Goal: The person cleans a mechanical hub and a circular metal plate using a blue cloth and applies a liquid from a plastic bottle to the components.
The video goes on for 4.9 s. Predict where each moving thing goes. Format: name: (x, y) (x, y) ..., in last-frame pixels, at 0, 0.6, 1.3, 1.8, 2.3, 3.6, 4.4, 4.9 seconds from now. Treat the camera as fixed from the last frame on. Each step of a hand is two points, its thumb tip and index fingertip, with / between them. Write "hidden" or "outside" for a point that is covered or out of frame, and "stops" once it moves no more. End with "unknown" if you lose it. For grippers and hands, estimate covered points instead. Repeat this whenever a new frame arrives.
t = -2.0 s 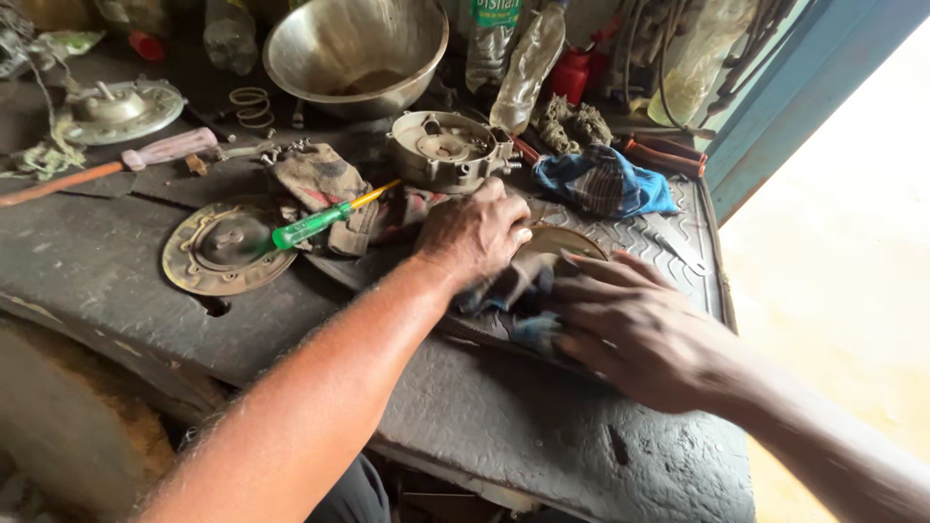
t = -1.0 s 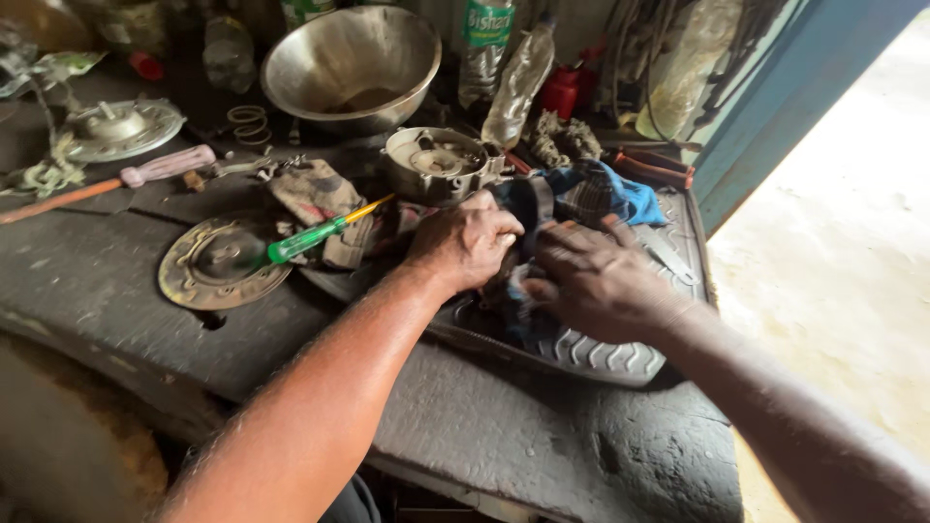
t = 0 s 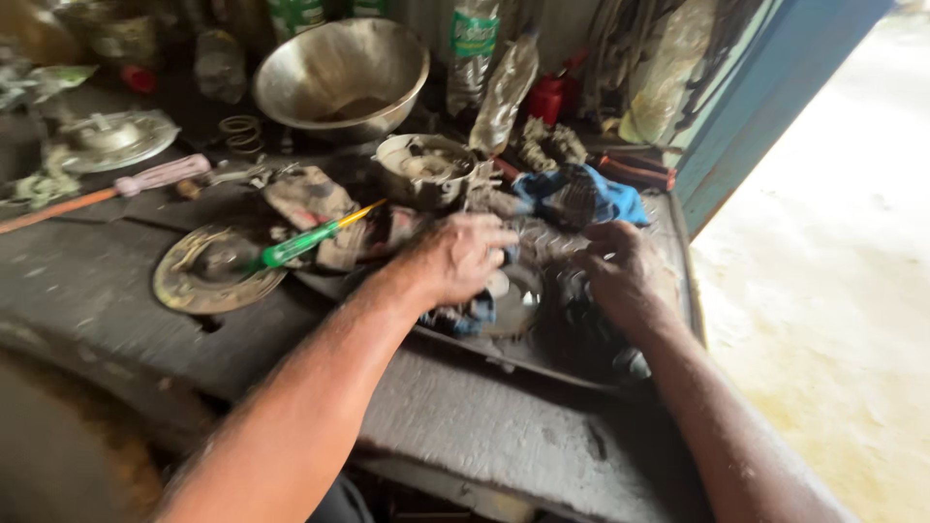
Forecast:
dirty dark blue rag: (472, 302) (436, 261) (438, 305) (665, 209) (521, 216) (441, 238) (616, 214) (604, 210)
round diaphragm with metal centre plate: (501, 295) (482, 289) (487, 288) (498, 294) (496, 285) (489, 299) (495, 289) (490, 282)
left hand: (505, 263)/(515, 242) (433, 294)/(434, 256) (448, 361)/(449, 322) (512, 243)/(498, 208) (506, 337)/(495, 314) (470, 306)/(463, 304) (497, 308)/(463, 223) (471, 240)/(464, 195)
right hand: (578, 258)/(588, 238) (519, 299)/(507, 285) (530, 290)/(510, 272) (626, 206)/(628, 193) (530, 255)/(539, 218) (461, 265)/(447, 251) (665, 205)/(660, 199) (647, 205)/(646, 196)

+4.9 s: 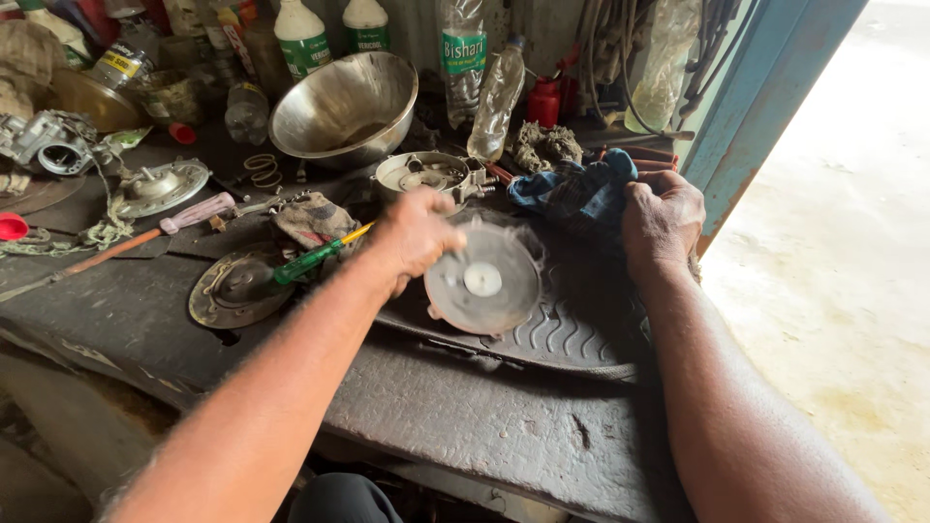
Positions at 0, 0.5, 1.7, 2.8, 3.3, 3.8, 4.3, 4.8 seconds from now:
dirty dark blue rag: (593, 196) (608, 196) (494, 273) (466, 266) (467, 216) (470, 256) (454, 225) (424, 287)
left hand: (459, 240)/(451, 198) (458, 312)/(462, 283) (460, 299)/(445, 303) (452, 308)/(453, 298) (452, 300)/(446, 301) (447, 296)/(446, 296) (412, 243)/(412, 242) (423, 251)/(416, 248)
right hand: (635, 185)/(636, 177) (652, 177)/(651, 166) (523, 270)/(507, 270) (461, 268)/(465, 255) (503, 239)/(498, 224) (511, 254)/(501, 247) (490, 238)/(467, 219) (462, 331)/(457, 326)

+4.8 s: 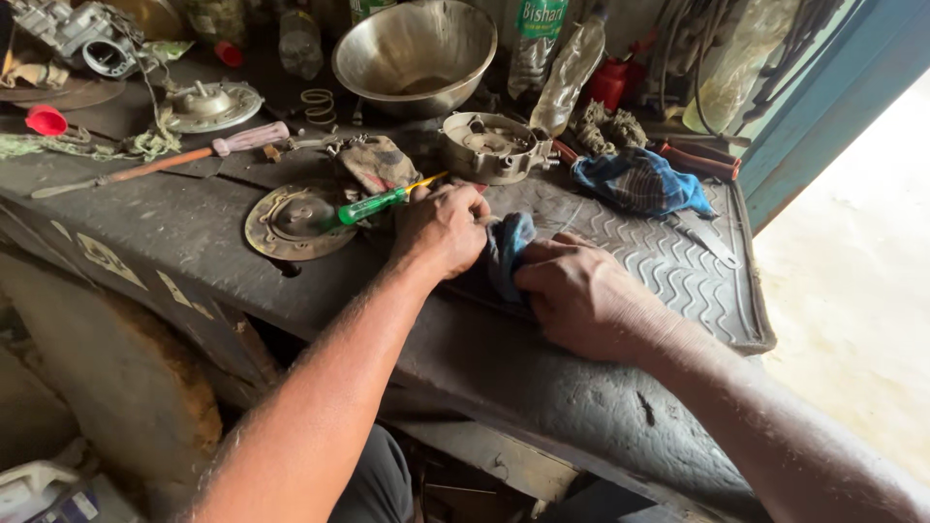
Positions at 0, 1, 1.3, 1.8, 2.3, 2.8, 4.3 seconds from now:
dirty dark blue rag: (509, 254) (523, 269) (640, 264) (536, 244) (541, 246) (558, 265) (558, 265)
left hand: (489, 220)/(481, 216) (485, 245)/(489, 213) (510, 254)/(487, 215) (510, 260)/(489, 216) (523, 265)/(490, 215) stops
right hand: (542, 303)/(536, 298) (543, 307)/(512, 293) (666, 280)/(648, 277) (542, 278)/(536, 261) (553, 250)/(554, 238) (574, 283)/(584, 283) (574, 276)/(583, 266)

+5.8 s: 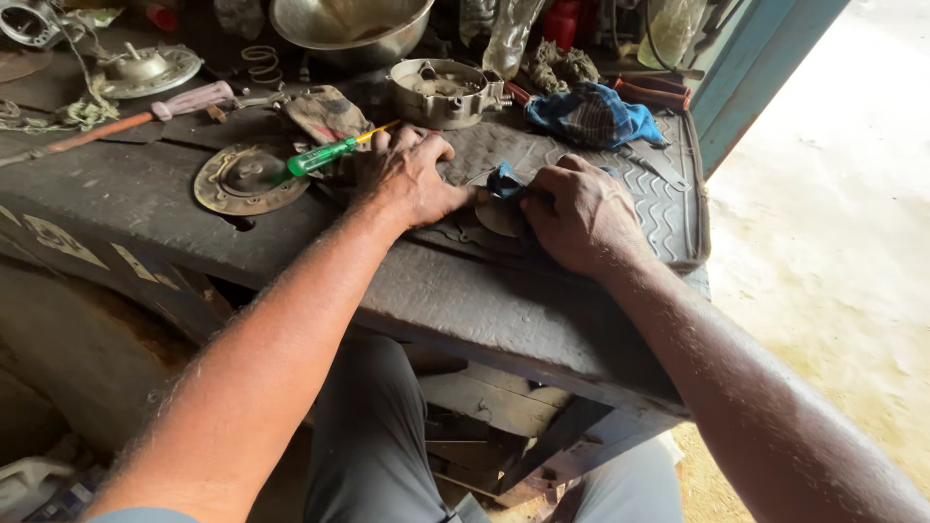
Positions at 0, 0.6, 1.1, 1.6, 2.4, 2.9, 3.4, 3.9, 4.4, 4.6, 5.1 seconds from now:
dirty dark blue rag: (511, 192) (509, 187) (560, 140) (484, 173) (676, 233) (593, 256) (628, 260) (670, 256) (660, 121) (498, 127) (588, 134)
round diaphragm with metal centre plate: (506, 212) (507, 208) (508, 212) (516, 221) (515, 216) (510, 222) (509, 224) (514, 203) (519, 166) (514, 178) (520, 182)
left hand: (479, 201)/(448, 155) (488, 202)/(449, 155) (477, 207)/(443, 158) (485, 210)/(455, 152) (496, 196)/(466, 160) (520, 196)/(502, 171) (512, 176)/(505, 156) (516, 157)/(507, 118) (508, 146)/(505, 117) (504, 149)/(506, 147) (498, 161)/(506, 157)
right hand: (526, 202)/(538, 197) (525, 202)/(535, 198) (568, 165)/(566, 169) (513, 175)/(503, 159) (686, 236)/(671, 221) (637, 267)/(615, 243) (679, 233)/(667, 217) (710, 241)/(704, 205) (685, 159)/(688, 125) (529, 154)/(516, 125) (581, 165)/(570, 157)

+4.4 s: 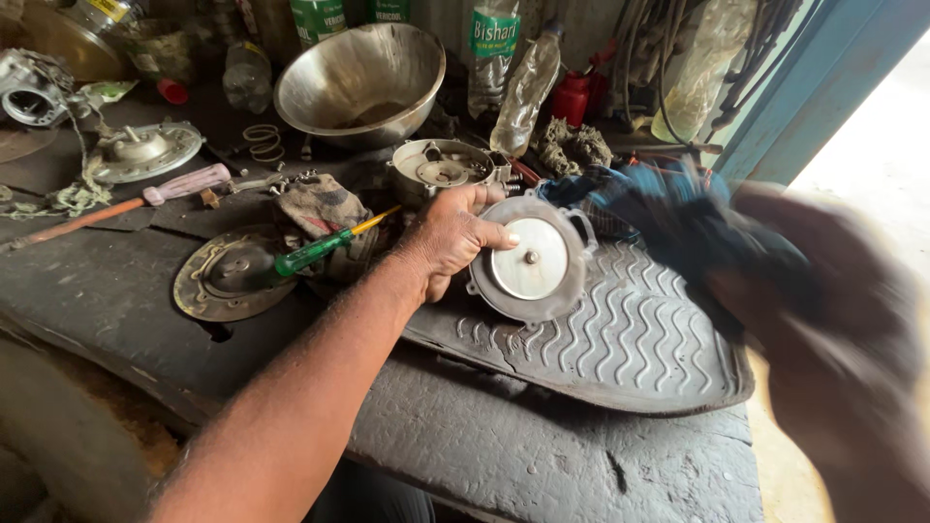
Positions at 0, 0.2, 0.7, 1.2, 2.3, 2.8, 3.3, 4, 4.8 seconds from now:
dirty dark blue rag: (690, 240) (503, 237) (606, 237) (535, 245) (536, 262) (534, 249) (541, 259) (548, 253) (548, 247)
left hand: (516, 240)/(515, 204) (513, 237)/(516, 233) (507, 246)/(516, 240) (507, 250)/(519, 243) (498, 237)/(516, 220) (498, 235)/(480, 233) (511, 230)/(524, 206) (513, 231)/(524, 194) (514, 233)/(528, 193)
right hand: (722, 288)/(724, 245) (538, 267)/(522, 236) (597, 272)/(586, 260) (523, 276)/(539, 265) (527, 268)/(551, 249) (525, 260)/(547, 241) (533, 266)/(553, 245) (540, 275)/(558, 250) (539, 273)/(555, 245)

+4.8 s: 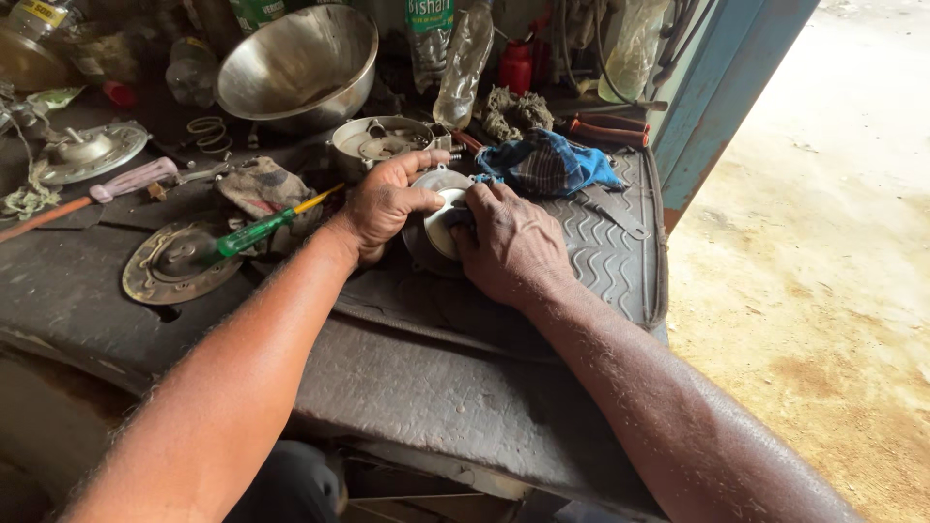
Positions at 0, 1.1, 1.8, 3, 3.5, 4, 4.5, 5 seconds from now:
dirty dark blue rag: (462, 212) (528, 170) (531, 166) (494, 198) (543, 226) (615, 265) (564, 194) (481, 211)
round diaphragm with metal centre plate: (450, 222) (457, 212) (452, 224) (449, 227) (451, 218) (429, 207) (450, 211) (446, 230)
left hand: (438, 204)/(452, 165) (436, 208)/(451, 180) (436, 209)/(445, 189) (429, 206)/(438, 179) (424, 201)/(422, 169) (408, 184)/(412, 165) (410, 187)/(431, 174) (419, 182)/(439, 173)
right hand: (455, 237)/(469, 209) (520, 180)/(533, 175) (554, 175)/(551, 141) (491, 196)/(478, 178) (569, 238)/(547, 221) (649, 224)/(642, 212) (608, 160)/(602, 146) (479, 193)/(473, 181)

